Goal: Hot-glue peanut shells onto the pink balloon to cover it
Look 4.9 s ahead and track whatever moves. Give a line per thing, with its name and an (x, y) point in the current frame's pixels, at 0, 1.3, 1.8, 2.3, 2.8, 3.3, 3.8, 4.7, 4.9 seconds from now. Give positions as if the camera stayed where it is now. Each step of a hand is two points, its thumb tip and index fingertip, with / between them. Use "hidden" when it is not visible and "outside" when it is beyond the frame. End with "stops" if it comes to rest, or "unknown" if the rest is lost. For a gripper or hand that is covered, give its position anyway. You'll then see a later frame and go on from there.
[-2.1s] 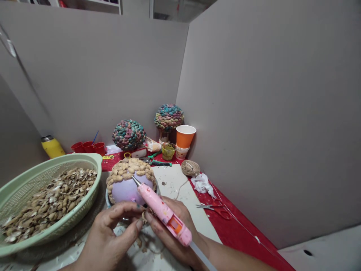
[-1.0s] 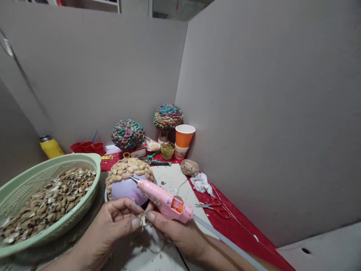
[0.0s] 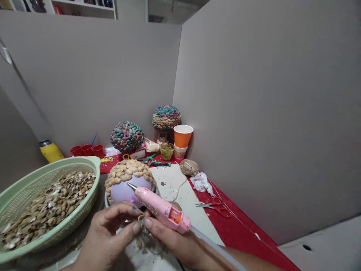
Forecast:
pink hot glue gun: (161, 209) (170, 202) (169, 217) (168, 234) (169, 234) (169, 233) stops
peanut shell: (141, 220) (132, 208) stops
left hand: (142, 223)/(139, 218) (129, 210)/(129, 204) (131, 207)/(129, 202) (132, 211)/(131, 205) (133, 211)/(131, 206) (133, 211)/(131, 205) (134, 212)/(132, 207) (131, 210)/(129, 205) (131, 209)/(129, 204)
right hand: (145, 221)/(154, 229) (156, 212)/(150, 214) unknown

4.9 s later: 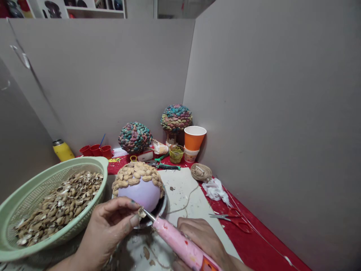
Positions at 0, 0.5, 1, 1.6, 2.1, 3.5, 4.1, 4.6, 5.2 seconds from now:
pink hot glue gun: (184, 246) (185, 246) (185, 248) (184, 250) (183, 251) (197, 236) (181, 206) (187, 211) (187, 211)
shell-covered balloon: (138, 187) (138, 187) (138, 187) (138, 187) (138, 187) (138, 187) (138, 187) (137, 192) (139, 194)
peanut shell: (141, 213) (139, 211) (139, 209) (140, 210) (142, 211) (132, 203) (114, 191) (111, 189) (122, 192)
left hand: (140, 216)/(137, 210) (138, 214)/(135, 208) (137, 212)/(134, 206) (138, 214)/(136, 207) (139, 216)/(138, 209) (130, 207)/(127, 201) (111, 197)/(108, 187) (110, 195)/(107, 188) (122, 195)/(123, 192)
right hand: (173, 251)/(190, 260) (176, 250)/(190, 259) (175, 253)/(190, 262) (174, 254)/(188, 262) (174, 258)/(188, 263) (178, 232)/(188, 240) (189, 215)/(187, 204) (150, 191)/(138, 156) (148, 201)/(136, 165)

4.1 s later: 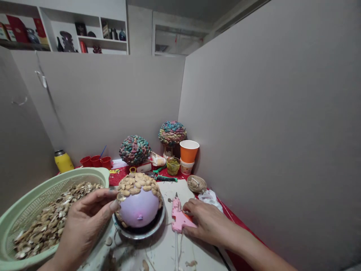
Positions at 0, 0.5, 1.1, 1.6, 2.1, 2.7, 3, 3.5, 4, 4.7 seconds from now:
pink hot glue gun: (179, 217) (184, 223) stops
peanut shell: (120, 198) (118, 196) (127, 199) (137, 202) (139, 200) hidden hidden hidden (133, 203) (132, 202)
left hand: (118, 202)/(115, 194) (117, 201)/(114, 195) (127, 201)/(128, 199) (135, 205)/(138, 208) (135, 202)/(136, 206) (137, 201)/(140, 206) (138, 201)/(141, 205) (138, 204)/(143, 203) (130, 201)/(132, 200) (137, 201)/(136, 198)
right hand: (187, 226)/(185, 215) (151, 200)/(140, 167) (149, 208)/(138, 175) (146, 215)/(137, 177) (146, 215)/(137, 177) (146, 214)/(137, 177) (147, 212)/(137, 176) (146, 212)/(137, 177) stops

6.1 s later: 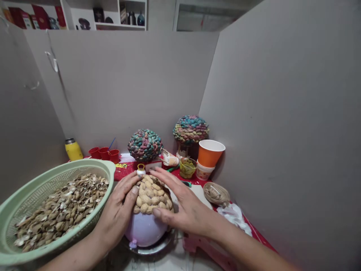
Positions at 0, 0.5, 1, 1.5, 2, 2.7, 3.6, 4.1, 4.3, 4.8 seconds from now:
pink hot glue gun: (197, 244) (197, 244) (197, 244) (197, 244) hidden hidden (189, 230) (195, 236) (211, 227) (231, 210)
shell-covered balloon: (148, 211) (153, 211) (155, 211) (156, 212) (156, 212) (155, 211) (149, 207) stops
left hand: (136, 187)/(142, 177) (137, 191)/(143, 179) (137, 192)/(144, 179) (138, 193)/(144, 180) (135, 193)/(143, 180) (133, 193)/(141, 178) (115, 185)/(127, 172) (114, 187)/(125, 173) (115, 188)/(125, 173) (119, 193)/(126, 176)
right hand: (154, 212)/(150, 174) (150, 215)/(146, 215) (149, 217)/(145, 218) (151, 217)/(149, 219) (154, 218)/(146, 216) (152, 217)/(144, 217) (195, 246)/(200, 246) (204, 246)/(202, 234) (226, 240)/(226, 229) (208, 212)/(203, 217)

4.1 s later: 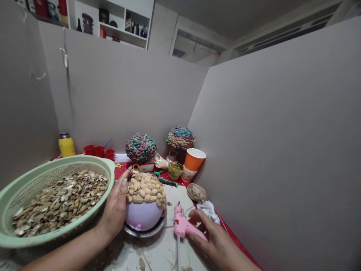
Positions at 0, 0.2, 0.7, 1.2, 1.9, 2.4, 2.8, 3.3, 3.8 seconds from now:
pink hot glue gun: (182, 224) (196, 215) (212, 199) (197, 198) (193, 201) (191, 201) stops
left hand: (124, 180)/(129, 169) (125, 180)/(130, 169) (127, 185)/(130, 172) (129, 196)/(130, 176) (125, 191)/(126, 174) (110, 184)/(118, 165) (30, 161)/(63, 138) outside/(9, 128) (65, 160)/(52, 138)
right hand: (189, 229)/(189, 221) (207, 220)/(206, 215) (197, 200)/(192, 205) (184, 196)/(176, 205) (181, 201)/(175, 206) (179, 202)/(174, 208) stops

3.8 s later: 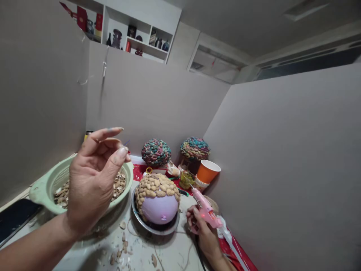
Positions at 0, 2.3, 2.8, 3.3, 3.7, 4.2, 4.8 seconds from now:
pink hot glue gun: (205, 209) hidden hidden (198, 213) stops
peanut shell: hidden hidden (97, 171) (103, 169) (118, 173) (139, 179) (167, 187)
left hand: (128, 149)/(122, 132) (101, 172)/(101, 171) (102, 171)/(102, 170) (108, 171)/(104, 172) (149, 184)/(153, 184) (164, 184)/(166, 187) (165, 190)/(169, 188)

